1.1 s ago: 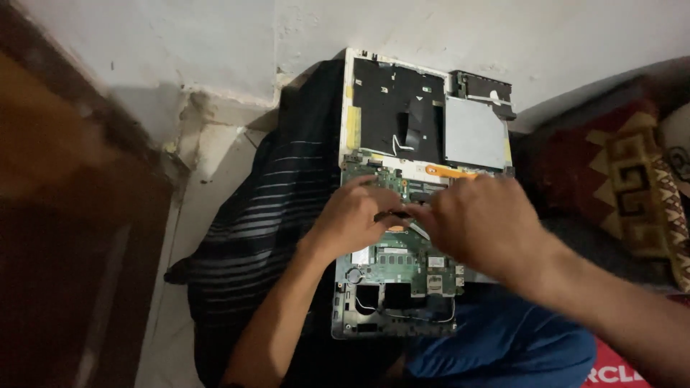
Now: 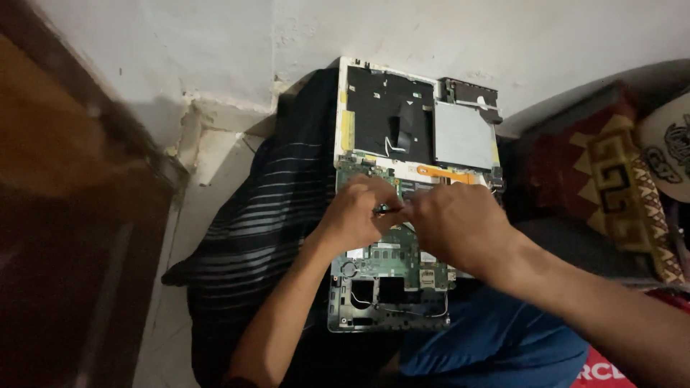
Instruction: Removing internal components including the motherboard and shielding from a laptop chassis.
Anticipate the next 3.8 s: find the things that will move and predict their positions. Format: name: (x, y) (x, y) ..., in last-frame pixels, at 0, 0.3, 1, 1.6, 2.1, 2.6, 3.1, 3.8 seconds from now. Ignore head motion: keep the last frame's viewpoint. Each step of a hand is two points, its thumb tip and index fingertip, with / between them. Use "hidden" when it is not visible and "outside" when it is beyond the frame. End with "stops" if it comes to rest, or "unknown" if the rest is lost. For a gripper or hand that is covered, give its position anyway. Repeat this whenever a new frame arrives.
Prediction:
small dark screwdriver: (394, 210) (389, 204) (396, 208) (385, 205) (387, 207) (381, 203) (374, 200) (379, 204)
left hand: (410, 213)/(400, 210) (406, 207)/(397, 208) (411, 217)/(408, 211) (404, 213)/(403, 208) (406, 207)/(396, 206) (398, 204)/(393, 199) (394, 208)/(398, 194) (396, 210)/(401, 199)
right hand: (415, 210)/(429, 213) (416, 209)/(422, 210) (412, 218)/(423, 214) (412, 211)/(416, 215) (421, 209)/(423, 206) (408, 207)/(405, 197) (393, 209)/(387, 189) (394, 208)/(382, 183)

